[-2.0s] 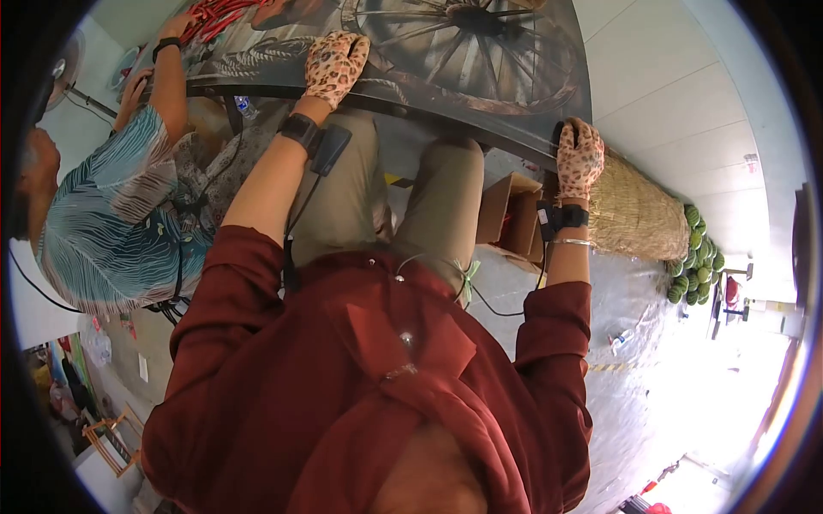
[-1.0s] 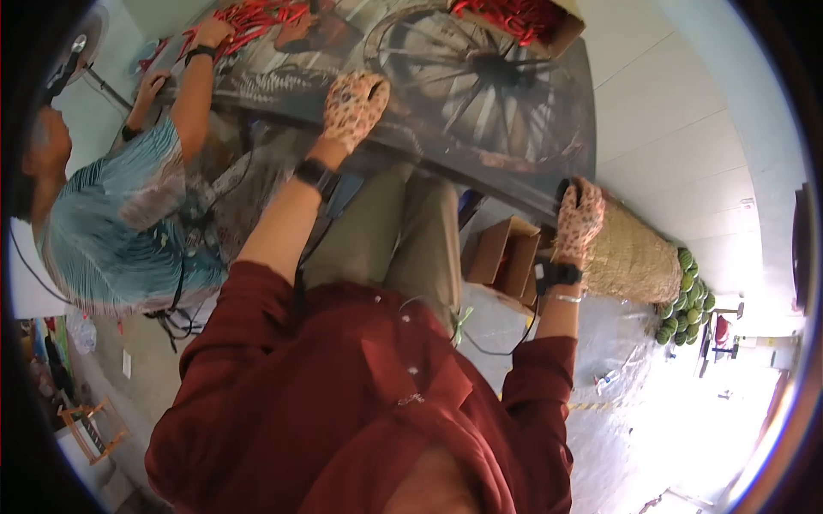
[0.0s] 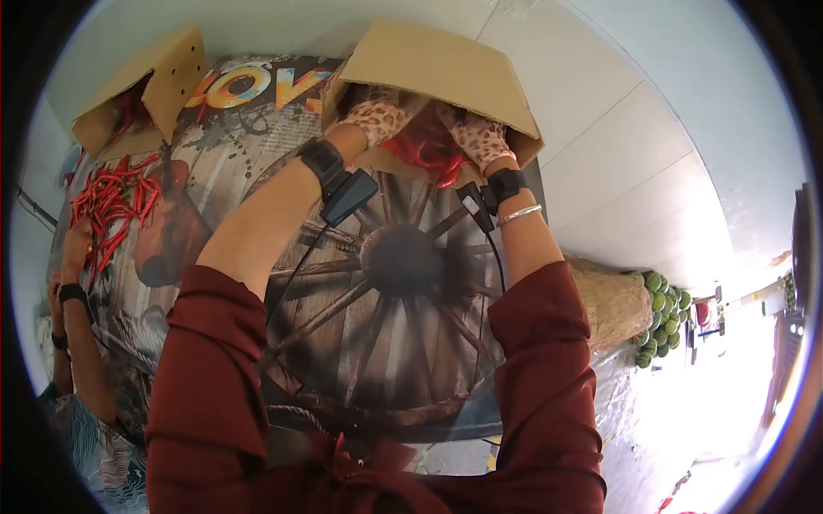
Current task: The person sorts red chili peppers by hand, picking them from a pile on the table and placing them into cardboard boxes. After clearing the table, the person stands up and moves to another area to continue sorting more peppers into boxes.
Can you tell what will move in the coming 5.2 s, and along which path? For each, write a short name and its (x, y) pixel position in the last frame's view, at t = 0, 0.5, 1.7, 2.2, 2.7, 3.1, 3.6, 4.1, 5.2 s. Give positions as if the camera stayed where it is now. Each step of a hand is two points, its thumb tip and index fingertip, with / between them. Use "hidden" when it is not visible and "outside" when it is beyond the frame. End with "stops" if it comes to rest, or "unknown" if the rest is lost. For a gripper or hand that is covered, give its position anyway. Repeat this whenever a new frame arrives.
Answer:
heap of red chili peppers: (427, 145) (410, 219) (372, 326) (369, 317) (368, 319) (374, 302) (374, 274) stops
left hand: (410, 118)/(405, 90) (408, 175)/(401, 139) (292, 372)/(279, 339) (288, 363)/(278, 335) (288, 367)/(281, 343) (288, 370)/(286, 351) (285, 373)/(285, 354) (286, 366)/(285, 347) (285, 365)/(285, 345)
right hand: (436, 114)/(453, 87) (415, 184)/(439, 142) (455, 390)/(470, 357) (335, 394)/(335, 356) (423, 384)/(436, 355) (352, 340)/(358, 292) (402, 333)/(402, 297) (486, 375)/(492, 356) (501, 337)/(509, 323)

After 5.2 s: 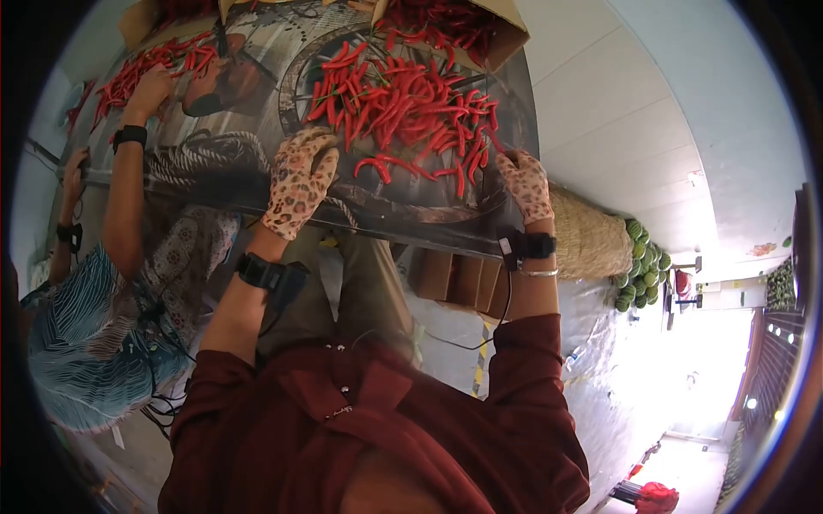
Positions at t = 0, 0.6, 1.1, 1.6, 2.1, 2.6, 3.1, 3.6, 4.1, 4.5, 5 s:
handful of red chili peppers: (496, 144) (479, 156) (517, 125) (495, 122) (490, 172) (480, 195) (529, 288) hidden hidden hidden hidden
handful of red chili peppers: hidden hidden hidden hidden hidden hidden hidden hidden hidden (366, 160) (385, 171)
left hand: (326, 157)/(330, 139) (326, 162)/(332, 141) (324, 159)/(328, 135) (327, 161)/(332, 142) (325, 165)/(331, 142) (320, 163)/(329, 145) (317, 160)/(331, 144) (312, 167)/(322, 148) (324, 161)/(329, 141) stops
right hand: (502, 154)/(507, 152) (469, 161)/(484, 152) (507, 119)/(513, 121) (484, 118)/(499, 119) (485, 183)/(492, 162) (476, 222)/(483, 212) (520, 287)/(524, 286) (519, 274)/(522, 270) (443, 217)/(444, 204) (377, 176)/(379, 153) (397, 164)/(402, 141)

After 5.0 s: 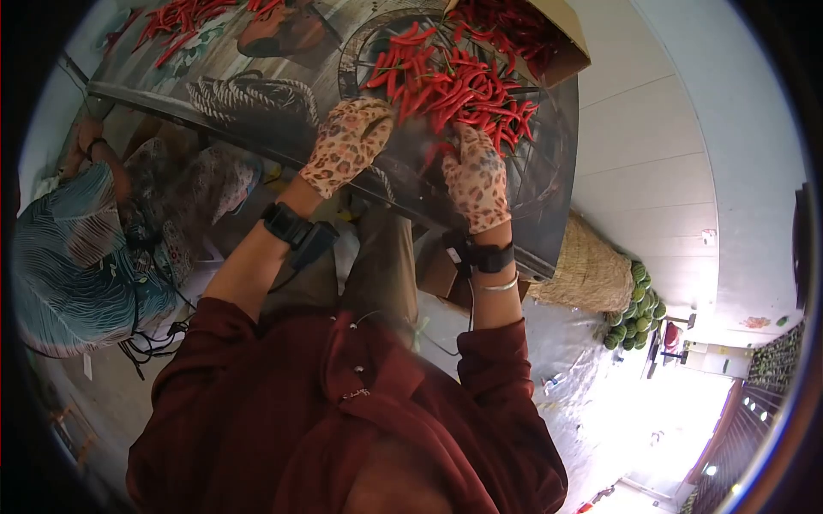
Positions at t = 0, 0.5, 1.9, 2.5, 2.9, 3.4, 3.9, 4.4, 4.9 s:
handful of red chili peppers: (436, 154) (451, 163) (508, 162) (503, 178) (493, 179) (507, 174) (504, 168) (500, 176) (504, 177)
right hand: (450, 150)/(458, 130) (457, 166)/(466, 151) (510, 171)/(518, 149) (506, 190)/(516, 175) (490, 193)/(502, 170) (507, 180)/(517, 165) (508, 169)/(520, 151) (495, 192)/(507, 172) (501, 195)/(510, 180)

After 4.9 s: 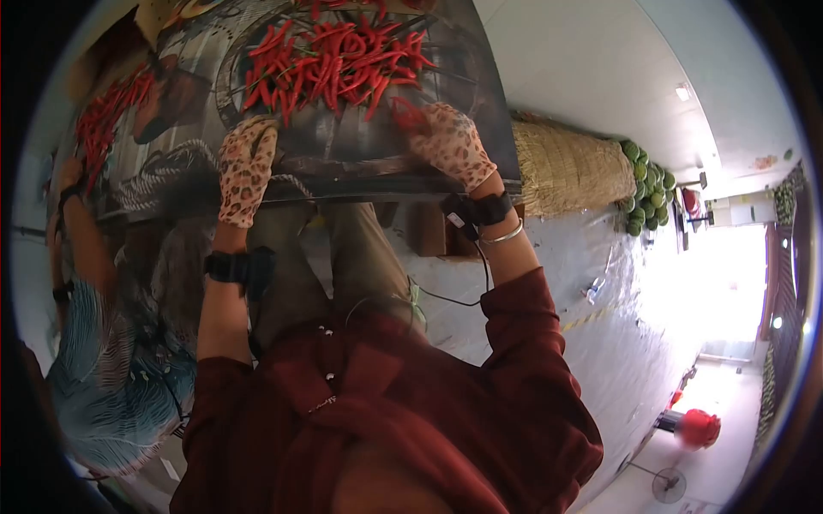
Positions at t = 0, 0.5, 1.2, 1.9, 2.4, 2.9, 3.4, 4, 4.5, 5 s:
handful of red chili peppers: (409, 117) (548, 182) hidden hidden hidden hidden hidden hidden hidden hidden
handful of red chili peppers: hidden hidden hidden hidden (433, 67) (443, 60) (412, 72) (433, 90) (411, 92) (400, 105)
right hand: (414, 136)/(418, 117) (534, 196)/(538, 189) (487, 226)/(500, 219) (449, 66)/(453, 55) (436, 76)/(449, 68) (442, 69)/(446, 65) (405, 79)/(415, 60) (445, 97)/(446, 76) (411, 98)/(412, 83) (389, 113)/(403, 87)

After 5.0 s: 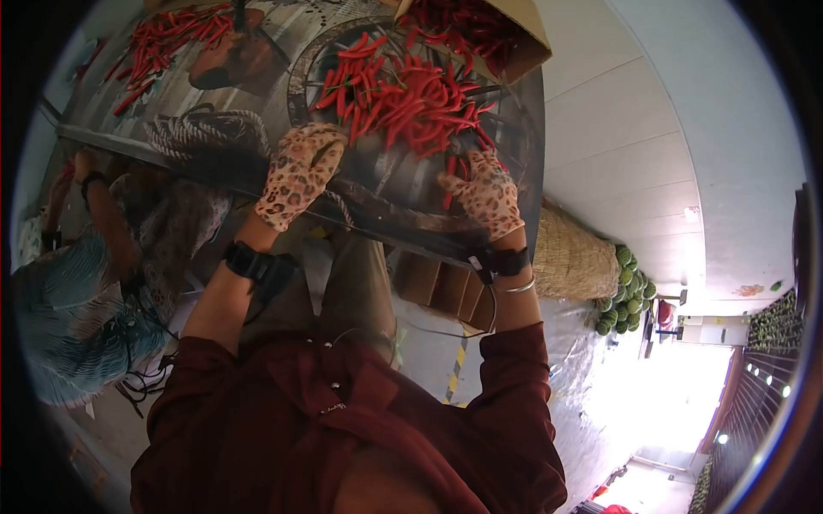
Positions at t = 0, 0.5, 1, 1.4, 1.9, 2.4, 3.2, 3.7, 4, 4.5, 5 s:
handful of red chili peppers: (460, 171) (471, 170) (502, 178) (492, 176) (493, 181) (490, 190) (487, 180) (507, 183) (516, 190) (519, 198) (543, 294)
right hand: (449, 174)/(468, 154) (466, 173)/(472, 158) (510, 170)/(516, 161) (493, 175)/(504, 153) (485, 204)/(505, 165) (490, 213)/(498, 168) (489, 192)/(498, 171) (504, 196)/(511, 182) (512, 200)/(522, 188) (512, 209)/(522, 197) (531, 300)/(540, 291)

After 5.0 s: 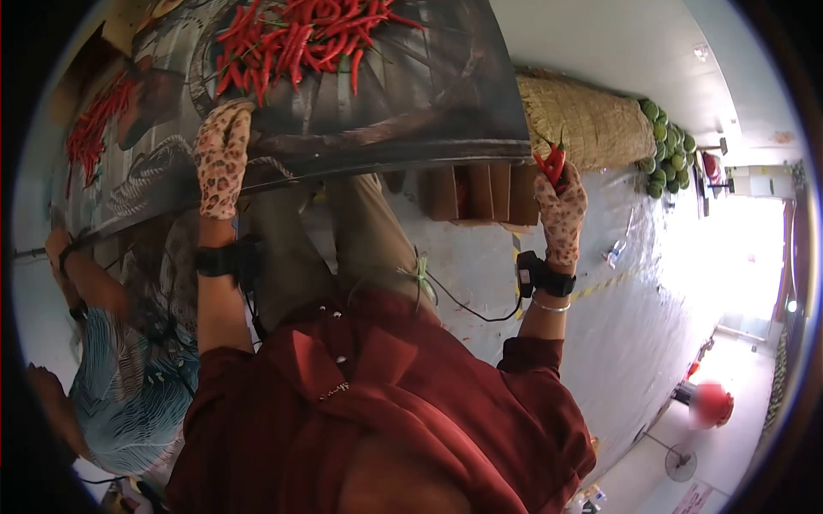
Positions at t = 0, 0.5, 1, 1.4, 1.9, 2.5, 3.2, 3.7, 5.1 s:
handful of red chili peppers: (553, 164) (503, 190) hidden hidden hidden hidden hidden hidden hidden
right hand: (540, 176)/(549, 163) (499, 198)/(509, 189) (534, 168)/(531, 164) (503, 83)/(498, 82) (341, 74)/(360, 63) (369, 47)/(384, 39) (333, 44)/(360, 23) (343, 50)/(360, 24) (463, 50)/(470, 51)

